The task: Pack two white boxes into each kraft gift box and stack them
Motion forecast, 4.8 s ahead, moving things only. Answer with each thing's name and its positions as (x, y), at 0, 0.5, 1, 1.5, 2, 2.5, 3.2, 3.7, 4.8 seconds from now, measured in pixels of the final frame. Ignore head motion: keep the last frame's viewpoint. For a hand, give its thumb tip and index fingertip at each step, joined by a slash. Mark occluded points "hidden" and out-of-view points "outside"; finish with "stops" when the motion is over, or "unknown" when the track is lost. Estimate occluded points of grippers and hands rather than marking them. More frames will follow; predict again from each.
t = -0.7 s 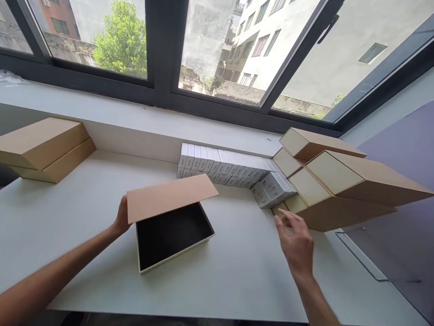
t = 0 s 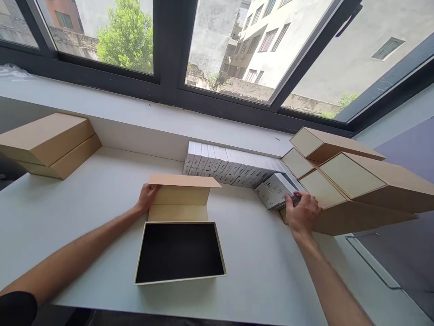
small white box: (283, 187) (205, 244) (192, 259) (198, 263) (198, 263) (198, 263) hidden hidden hidden
small white box: (266, 195) (266, 195) (266, 195) (266, 195) (266, 201) (253, 211) (193, 262) (196, 254) (196, 254)
right hand: (287, 192)/(294, 191) (228, 234)/(217, 228) (197, 248)/(188, 242) (233, 215)/(227, 207) (265, 202)/(264, 185) (257, 203)/(252, 195) (182, 262)/(179, 260) (232, 211)/(225, 202) unknown

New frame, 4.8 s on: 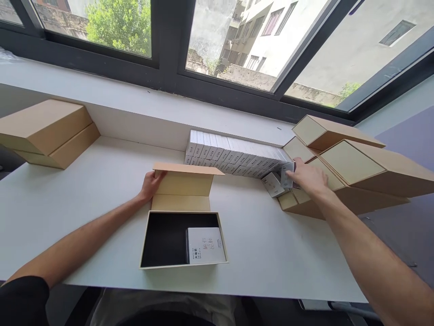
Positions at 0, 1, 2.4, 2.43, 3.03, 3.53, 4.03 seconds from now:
kraft gift box: (184, 225) (183, 214) (185, 220) (185, 220) (183, 215) (183, 213) (184, 222)
small white box: (273, 185) (273, 185) (261, 190) (259, 188) (163, 237) (157, 244) (160, 244)
left hand: (166, 171)/(156, 180) (166, 167)/(155, 177) (167, 168)/(156, 178) (167, 168)/(156, 178) (167, 167)/(155, 177) (167, 166)/(155, 177) (149, 162)/(161, 183)

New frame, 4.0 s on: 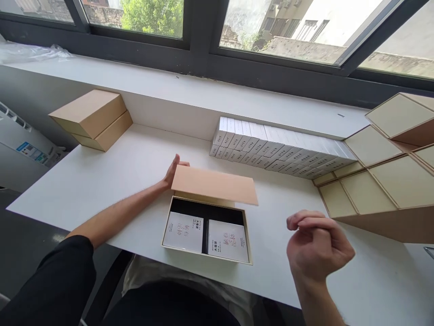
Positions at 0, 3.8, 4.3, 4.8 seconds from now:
kraft gift box: (209, 216) (80, 96) stops
left hand: (177, 152)/(187, 174) (198, 178)/(190, 184) (203, 180)/(198, 185) (213, 224)/(210, 200)

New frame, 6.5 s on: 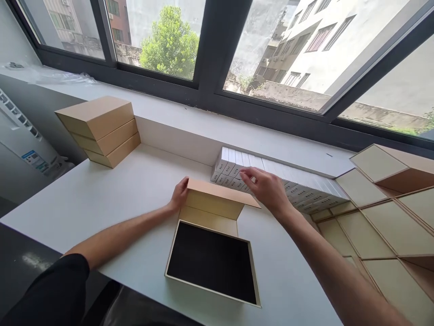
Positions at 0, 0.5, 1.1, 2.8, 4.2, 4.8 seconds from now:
kraft gift box: (212, 249) (212, 242) (209, 247) hidden (212, 238) (212, 246)
small white box: (222, 159) (220, 158) (236, 230) (224, 273) stops
small white box: (216, 175) (216, 175) (216, 175) (211, 171) (193, 263) (189, 265)
right hand: (242, 174)/(240, 173) (223, 163)/(217, 161) (255, 240)/(248, 224) (211, 167)/(207, 164) (189, 247)/(176, 248) (219, 204)/(202, 198)

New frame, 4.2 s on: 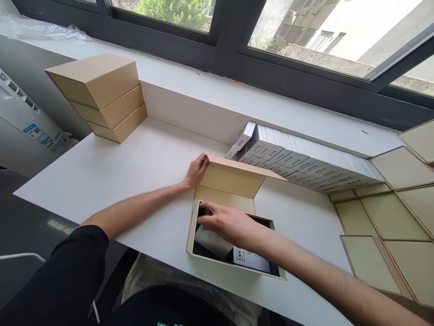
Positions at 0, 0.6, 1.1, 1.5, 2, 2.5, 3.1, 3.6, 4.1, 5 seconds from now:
kraft gift box: (232, 217) (232, 225) (229, 223) (233, 225) (233, 224) (233, 219) (236, 226) (234, 225) (237, 230) (239, 228)
small white box: (242, 140) (242, 140) (241, 133) (255, 215) (251, 250) (243, 252) (259, 257) stops
small white box: (236, 150) (236, 150) (236, 150) (236, 150) (236, 150) (236, 150) (236, 150) (228, 142) (262, 191) (220, 238)
right hand: (210, 226)/(196, 226) (248, 185)/(228, 178) (255, 140)/(244, 135) (272, 218)/(265, 218) (272, 255)/(253, 247) (232, 268)/(237, 264) (242, 199)/(245, 203) (228, 138)/(231, 139) (268, 187)/(263, 168) (209, 260)/(195, 235)

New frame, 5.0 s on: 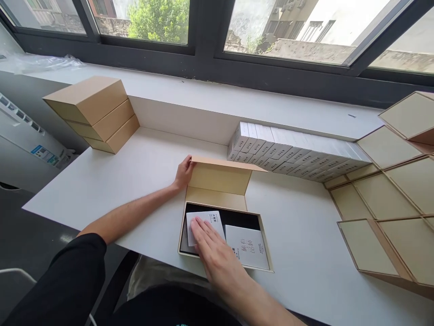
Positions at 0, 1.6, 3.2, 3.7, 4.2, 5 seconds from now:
kraft gift box: (222, 217) (230, 216) (125, 50) stops
kraft gift box: hidden hidden hidden hidden (313, 215) (224, 225)
left hand: (197, 158)/(194, 166) (201, 242)/(222, 201) (238, 211)/(234, 214) (311, 241)/(317, 237) (270, 199)/(253, 179) (191, 208)/(183, 211)
right hand: (197, 250)/(183, 228) (288, 213)/(278, 215) unknown

